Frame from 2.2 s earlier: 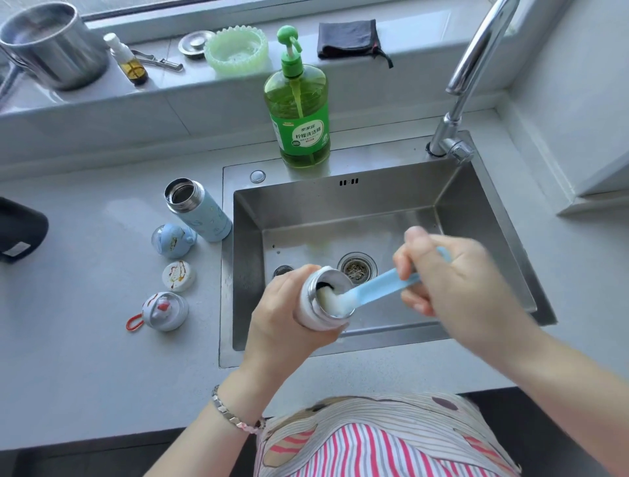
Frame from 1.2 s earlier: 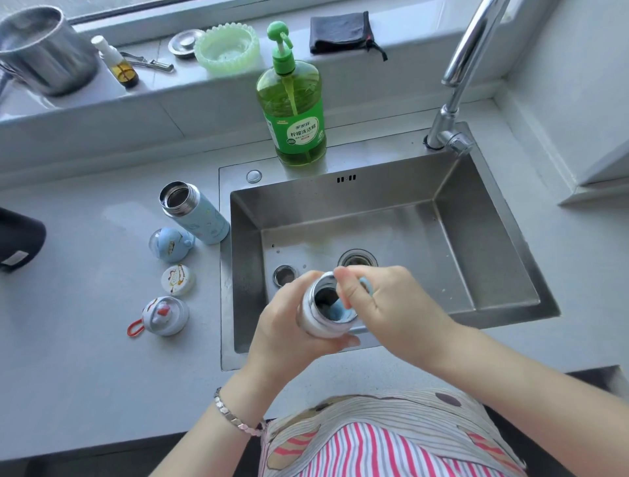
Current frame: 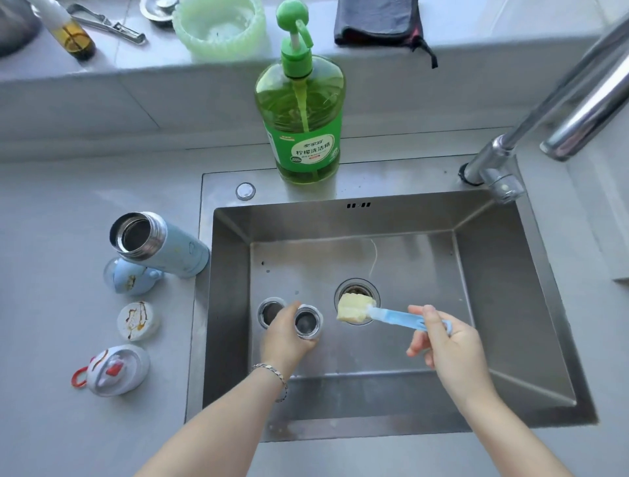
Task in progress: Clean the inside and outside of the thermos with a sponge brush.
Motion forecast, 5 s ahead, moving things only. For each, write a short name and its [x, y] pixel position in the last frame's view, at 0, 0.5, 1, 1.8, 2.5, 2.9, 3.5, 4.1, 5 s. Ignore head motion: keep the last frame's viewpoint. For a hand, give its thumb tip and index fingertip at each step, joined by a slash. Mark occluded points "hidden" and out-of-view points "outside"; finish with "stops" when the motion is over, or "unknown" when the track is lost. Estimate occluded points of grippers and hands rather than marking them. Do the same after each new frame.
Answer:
sponge brush with blue handle: [383, 316] [373, 315] [345, 336] [358, 434] [413, 403] [404, 400] [470, 353] [452, 376] [413, 389]
light blue patterned thermos body: [164, 246] [164, 246] [170, 256] [311, 354] [319, 370] [316, 347] [333, 365] [377, 402] [328, 378]
left hand: [320, 333]/[309, 313] [294, 348]/[276, 301] [161, 271]/[152, 269] [272, 392]/[284, 376] [289, 404]/[303, 400] [271, 368]/[288, 384] [277, 383]/[295, 390] [325, 473]/[333, 441] [312, 429]/[324, 443]
right hand: [427, 305]/[405, 311] [419, 319]/[399, 317] [394, 381]/[371, 367] [389, 475]/outside [443, 426]/[453, 453] [430, 440]/[434, 459] [464, 385]/[453, 393] [440, 396]/[419, 409] [446, 417]/[409, 371]

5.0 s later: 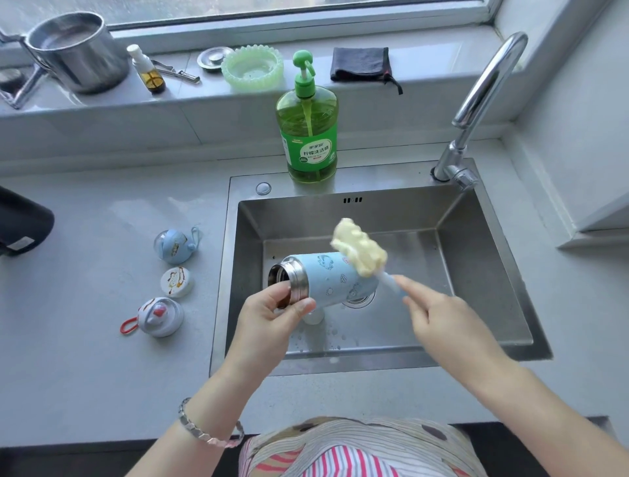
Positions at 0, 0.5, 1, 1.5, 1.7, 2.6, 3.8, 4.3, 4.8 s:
sponge brush with blue handle: [383, 277] [383, 278] [355, 298] [344, 308] [379, 273] [419, 255] [373, 292] [366, 307] [389, 293]
light blue patterned thermos body: [326, 278] [316, 275] [326, 265] [325, 258] [312, 265] [352, 293] [325, 257] [320, 255] [315, 282]
left hand: [315, 300]/[322, 287] [286, 272]/[299, 280] [286, 270]/[299, 277] [280, 258]/[295, 266] [282, 259]/[294, 266] [317, 304]/[324, 299] [278, 259]/[293, 267] [272, 259]/[282, 268] [269, 268]/[286, 287]
right hand: [406, 292]/[381, 266] [407, 306]/[382, 265] [392, 334]/[356, 288] [381, 348]/[348, 304] [401, 304]/[373, 270] [413, 264]/[404, 275] [395, 311]/[373, 294] [396, 333]/[374, 312] [400, 315]/[389, 325]

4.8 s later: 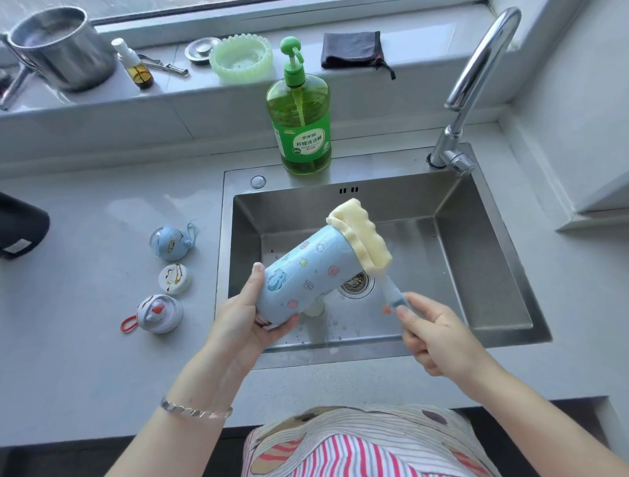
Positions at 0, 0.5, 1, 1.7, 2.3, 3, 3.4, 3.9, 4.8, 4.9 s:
sponge brush with blue handle: [384, 281] [380, 282] [378, 274] [412, 257] [401, 250] [396, 282] [402, 282] [391, 282] [399, 287] [397, 280]
light blue patterned thermos body: [310, 273] [302, 274] [302, 271] [313, 280] [347, 264] [296, 304] [298, 315] [296, 317] [293, 326] [296, 327]
left hand: [263, 261]/[280, 279] [260, 265]/[278, 285] [260, 263]/[278, 283] [277, 262]/[288, 281] [318, 241]/[266, 227] [327, 277]/[307, 269] [343, 292]/[317, 280] [338, 304]/[315, 283] [333, 328]/[317, 294] [336, 330]/[321, 295]
right hand: [396, 303]/[385, 314] [390, 300]/[379, 313] [389, 291]/[376, 302] [395, 279]/[394, 280] [377, 296]/[370, 273] [424, 296]/[397, 274] [447, 299]/[399, 270] [432, 290]/[387, 276] [435, 270]/[392, 256] [432, 268]/[388, 254]

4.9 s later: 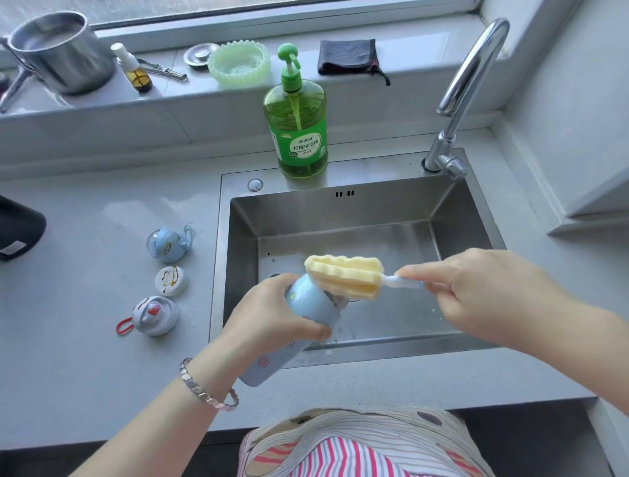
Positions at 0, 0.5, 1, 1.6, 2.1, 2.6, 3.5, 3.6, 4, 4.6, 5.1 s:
sponge brush with blue handle: [390, 280] [388, 258] [374, 283] [381, 285] [378, 284] [380, 276] [351, 304] [355, 290] [344, 294] [340, 297] [346, 287]
light blue patterned thermos body: [292, 327] [292, 293] [292, 292] [298, 293] [307, 299] [306, 304] [318, 306] [321, 310] [306, 311] [314, 317] [310, 309]
left hand: [331, 330]/[316, 295] [322, 299]/[302, 257] [318, 271]/[297, 255] [328, 294]/[310, 258] [324, 335]/[317, 267] [319, 343]/[313, 273] [330, 340]/[325, 273] [332, 347]/[326, 281] [331, 351]/[317, 283] [337, 356]/[329, 289] [332, 346]/[317, 281]
right hand: [425, 268]/[382, 255] [410, 264]/[381, 253] [394, 297]/[368, 279] [399, 298]/[375, 279] [381, 283]/[373, 271] [380, 263]/[372, 259] [345, 297]/[348, 298] [354, 285]/[359, 291] [371, 277]/[369, 290] [356, 279]/[359, 286] [372, 269]/[369, 278]

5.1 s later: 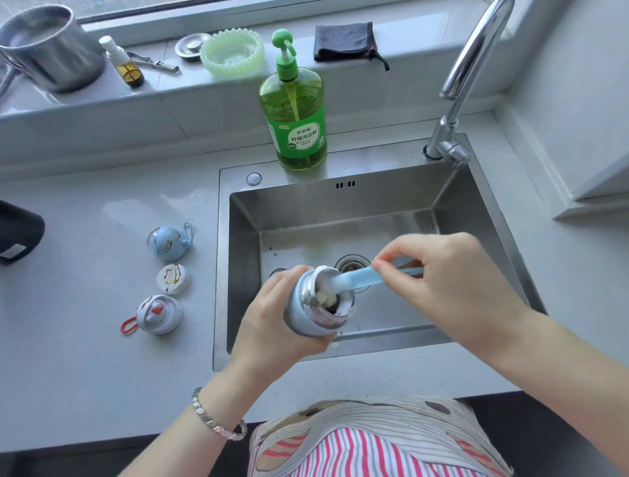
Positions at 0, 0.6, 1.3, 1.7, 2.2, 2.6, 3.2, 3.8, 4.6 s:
sponge brush with blue handle: [351, 280] [354, 281] [354, 289] [344, 294] [345, 283] [331, 300] [327, 302] [331, 303] [359, 312]
light blue patterned thermos body: [314, 304] [305, 299] [304, 303] [304, 300] [297, 299] [305, 310] [314, 318] stops
left hand: [338, 341]/[321, 275] [332, 331]/[311, 271] [335, 327]/[305, 274] [338, 320]/[303, 269] [332, 326]/[298, 266] [333, 334]/[309, 275] [339, 341]/[314, 284] [342, 341]/[318, 281] [334, 348]/[314, 283]
right hand: [378, 262]/[375, 271] [381, 263]/[378, 272] [385, 209]/[367, 263] [385, 228]/[358, 274] [406, 218]/[366, 265] [322, 258]/[335, 291] [327, 256]/[328, 295] [334, 260]/[328, 293] [383, 257]/[368, 298]

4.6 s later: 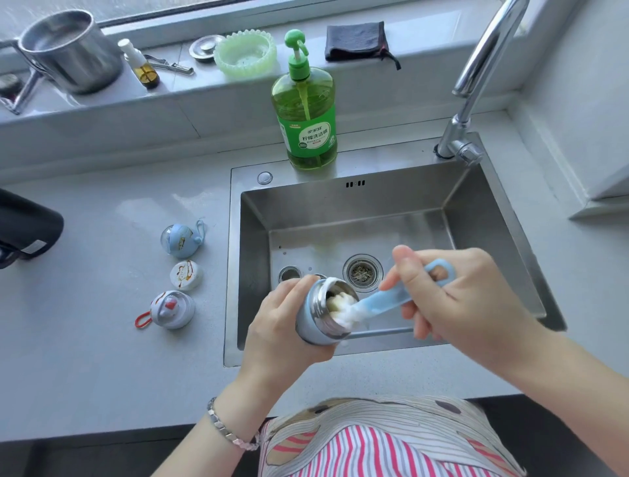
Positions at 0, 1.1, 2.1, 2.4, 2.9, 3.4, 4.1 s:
sponge brush with blue handle: [371, 306] [409, 222] [374, 223] [368, 216] [315, 279] [344, 289] [389, 276]
light blue patterned thermos body: [323, 313] [272, 288] [313, 249] stops
white domed lid with red loop: [172, 310] [172, 310] [172, 310] [172, 310] [173, 305] [201, 302] [314, 269]
left hand: [344, 344]/[325, 279] [303, 289]/[271, 255] [319, 263]/[309, 238] [299, 264]/[292, 244] [189, 310]/[152, 295] [221, 304]/[189, 295] [322, 269]/[306, 247]
right hand: [396, 251]/[380, 293] [477, 179]/[445, 207] [396, 217]/[385, 219] [391, 215]/[382, 214] [350, 298]/[331, 292] [374, 321]/[355, 309] [395, 288]/[378, 262]

